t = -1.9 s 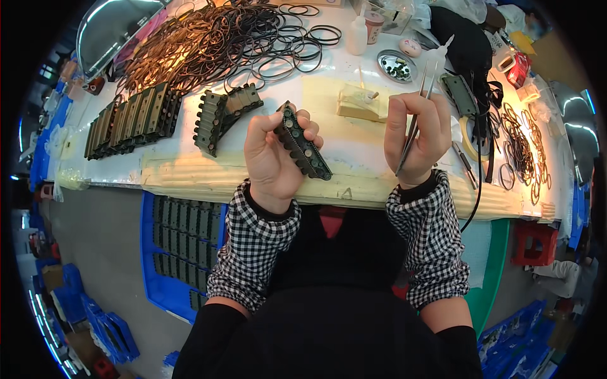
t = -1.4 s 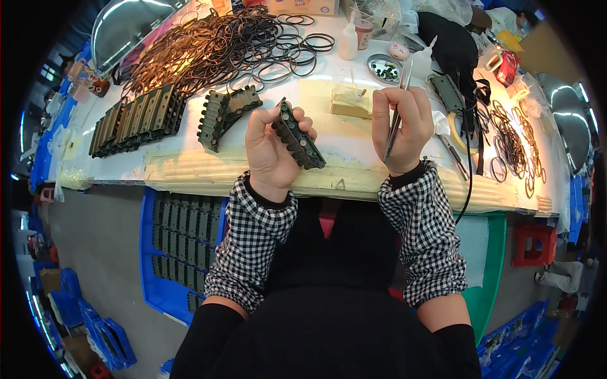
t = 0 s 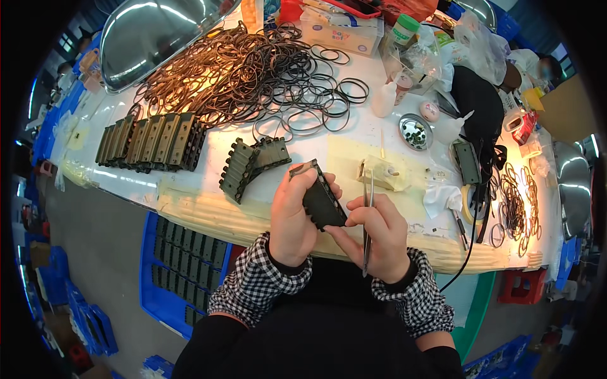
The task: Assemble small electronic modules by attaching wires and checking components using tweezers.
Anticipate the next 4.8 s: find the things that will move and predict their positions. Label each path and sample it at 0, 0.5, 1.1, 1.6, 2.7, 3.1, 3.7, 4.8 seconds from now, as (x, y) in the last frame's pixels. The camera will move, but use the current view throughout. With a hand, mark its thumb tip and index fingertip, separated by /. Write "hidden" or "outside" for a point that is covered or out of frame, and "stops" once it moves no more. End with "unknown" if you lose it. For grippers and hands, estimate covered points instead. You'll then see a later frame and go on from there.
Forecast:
dark green toy tank chassis: (319, 197) (320, 186) (322, 194) (326, 200) (331, 208) (333, 207) (310, 212) (321, 242)
metal tweezers: (367, 223) (378, 226) (384, 233) hidden hidden hidden (344, 65) (436, 162)
black rubber track loop: hidden hidden hidden hidden hidden hidden (316, 93) (366, 196)
left hand: (308, 172)/(315, 170) (309, 175)/(320, 156) (311, 177)/(327, 167) (321, 188)/(335, 177) (327, 194)/(338, 181) (327, 194)/(339, 181) (302, 209)/(320, 180) (305, 236)/(339, 183)
right hand: (336, 227)/(352, 220) (350, 218)/(360, 218) (350, 234)/(362, 224) (266, 94)/(258, 86) (224, 75)/(223, 74) (217, 64)/(218, 63) (317, 79)/(325, 73) (389, 171)/(376, 185)

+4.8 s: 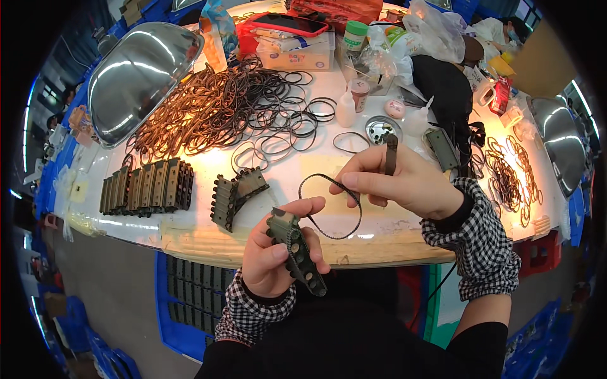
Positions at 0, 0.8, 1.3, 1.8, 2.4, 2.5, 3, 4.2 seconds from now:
dark green toy tank chassis: (297, 253) (306, 214) (309, 220) (296, 215) (296, 216) (296, 216) (298, 217) (305, 217)
metal tweezers: (391, 159) (411, 177) (377, 206) (363, 205) (361, 211) (360, 209) (357, 210) (360, 218)
black rubber track loop: (330, 206) (356, 172) (319, 185) (304, 193) (310, 192) (311, 191) (312, 196) (323, 191)
left hand: (279, 250)/(306, 199) (273, 199)/(299, 180) (307, 219)/(304, 181) (315, 227)/(280, 181) (317, 225)/(275, 184) (318, 225)/(274, 183) (318, 225)/(276, 184) (317, 221)/(296, 181)
right hand: (344, 179)/(340, 194) (376, 170)/(363, 171) (324, 204)/(326, 195) (315, 204)/(315, 201) (316, 207)/(319, 203) (315, 209)/(318, 205) (316, 210)/(320, 210) (321, 207)/(333, 206)

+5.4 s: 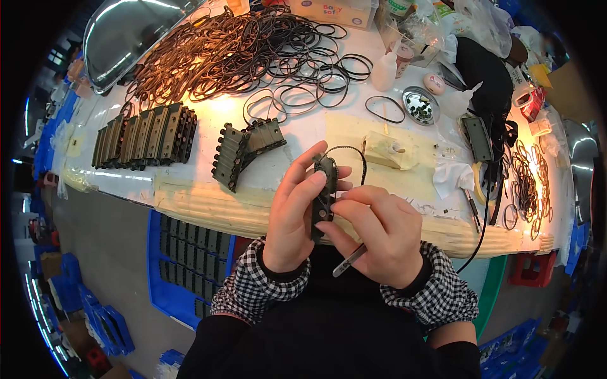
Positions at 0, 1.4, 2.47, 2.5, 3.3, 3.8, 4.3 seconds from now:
dark green toy tank chassis: (323, 199) (332, 200) (342, 214) stops
metal tweezers: (362, 249) (357, 245) (398, 225) (398, 225) (391, 230) (388, 230) (386, 234)
black rubber track loop: (343, 172) (342, 191) (354, 224) (354, 225) (355, 219) (357, 215) (356, 210)
left hand: (317, 173)/(325, 144) (332, 182)/(338, 159) (348, 203)/(355, 169) (348, 203)/(355, 169) (342, 195)/(335, 162) (344, 195)/(340, 172) (341, 193)/(333, 165)
right hand: (332, 226)/(342, 209) (337, 245)/(333, 237) (363, 196)/(363, 183) (362, 196)/(363, 183) (361, 200)/(354, 182) (362, 196)/(356, 185) (364, 202)/(361, 190)

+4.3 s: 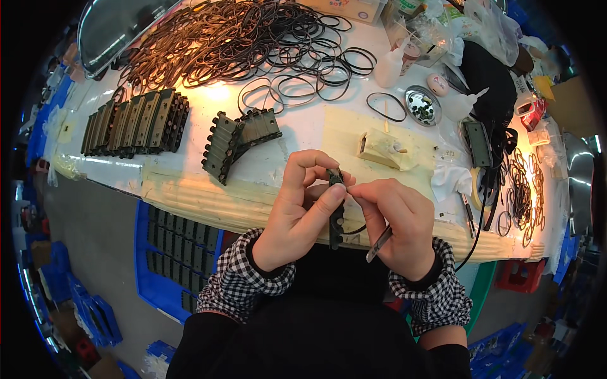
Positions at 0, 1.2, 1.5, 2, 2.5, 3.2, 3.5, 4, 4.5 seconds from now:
dark green toy tank chassis: (337, 210) (338, 227) (338, 227) (340, 225) (342, 225) (336, 223) (339, 222) (343, 223) (344, 223)
metal tweezers: (383, 237) (398, 224) (394, 223) (388, 228) (387, 226) (403, 225) (392, 233) stops
black rubber track loop: (353, 210) (356, 223) stops
left hand: (338, 192)/(331, 161) (346, 213)/(343, 180) (351, 215)/(345, 176) (351, 216)/(346, 179) (354, 217)/(350, 179) (347, 209)/(351, 177) (352, 216)/(354, 179) stops
right hand: (361, 202)/(360, 190) (359, 193)/(361, 184) (357, 189)/(362, 182) (360, 188)/(363, 185) (359, 186)/(365, 184) (361, 190)/(358, 176) (361, 193)/(365, 190) stops

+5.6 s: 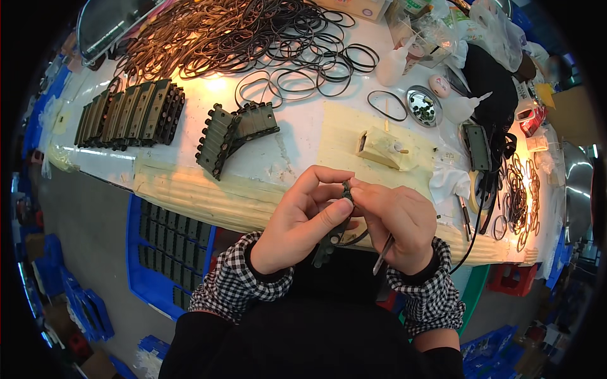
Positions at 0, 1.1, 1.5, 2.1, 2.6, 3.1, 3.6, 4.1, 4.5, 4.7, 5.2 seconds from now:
dark green toy tank chassis: (335, 226) (336, 230) (337, 221) (338, 220) (330, 213) (328, 203) (329, 201) (328, 199) (327, 206) (330, 213) (326, 212)
metal tweezers: (387, 246) (395, 244) (392, 245) (382, 245) (383, 248) (380, 267) (370, 255) (357, 278) (385, 251) (385, 239) (380, 250)
black rubber track loop: (354, 222) (353, 227) (355, 222) (354, 217) (348, 208) (337, 205) (334, 202) (332, 203) (331, 207) (333, 213) (330, 213)
left hand: (346, 205)/(352, 177) (351, 213)/(353, 182) (349, 205)/(346, 168) (340, 198)/(342, 175) (335, 185)/(336, 176) (329, 170)/(331, 160) (329, 166)/(330, 157) (328, 160)/(329, 153) (325, 169)/(327, 159) (330, 177)/(330, 166) (325, 179)/(325, 163)
right hand: (363, 213)/(360, 191) (365, 208)/(364, 196) (361, 208)/(359, 193) (359, 209)/(355, 192) (359, 219)/(357, 206) (341, 243)/(344, 231) (336, 242)/(342, 233) (340, 252)/(334, 247) (343, 241)/(345, 235) (340, 235)/(340, 236) (344, 237)/(353, 241)

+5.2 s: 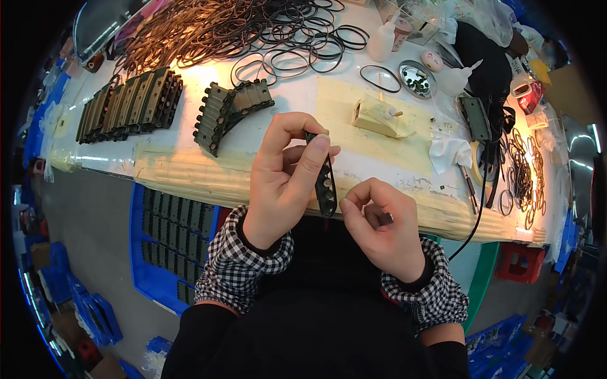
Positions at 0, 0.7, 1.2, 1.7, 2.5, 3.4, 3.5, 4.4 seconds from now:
dark green toy tank chassis: (323, 177) (320, 178) (316, 174) (329, 187) (338, 186) stops
metal tweezers: (383, 219) (385, 213) (384, 205) (402, 214) (415, 195) (411, 197) (411, 196) (402, 201)
black rubber track loop: (328, 178) (324, 178) (319, 175) (332, 187) (341, 186) stops
left hand: (321, 142)/(319, 129) (315, 141)/(312, 124) (310, 135)/(307, 123) (331, 158)/(328, 126) (350, 202)/(354, 171) (344, 195)/(350, 173) (344, 194)/(350, 172) (338, 196)/(343, 177)
right hand: (345, 206)/(355, 210) (339, 205)/(342, 207) (336, 206)/(336, 210) (361, 199)/(358, 201) (371, 184)/(367, 172) (369, 191)/(368, 177) (369, 191)/(367, 177) (364, 196)/(359, 177)

